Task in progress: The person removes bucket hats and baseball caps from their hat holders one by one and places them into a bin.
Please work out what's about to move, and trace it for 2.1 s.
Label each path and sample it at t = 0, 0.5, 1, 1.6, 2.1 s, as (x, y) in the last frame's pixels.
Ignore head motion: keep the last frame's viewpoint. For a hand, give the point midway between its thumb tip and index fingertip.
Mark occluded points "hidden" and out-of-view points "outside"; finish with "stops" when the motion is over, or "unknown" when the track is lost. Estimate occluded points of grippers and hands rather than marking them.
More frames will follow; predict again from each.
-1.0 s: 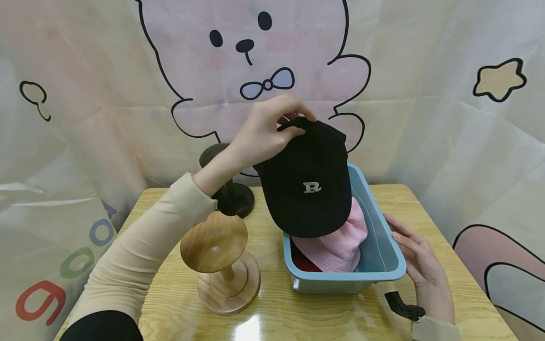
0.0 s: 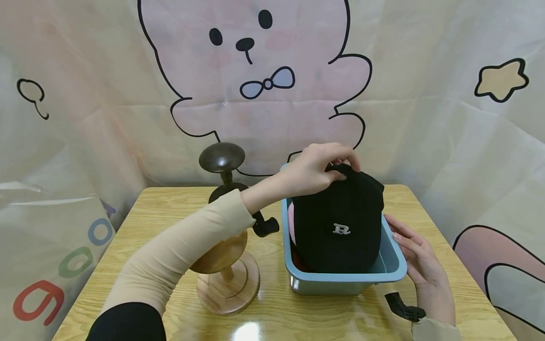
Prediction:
left hand: (355, 173) (352, 183) (349, 180) (339, 178) (333, 182)

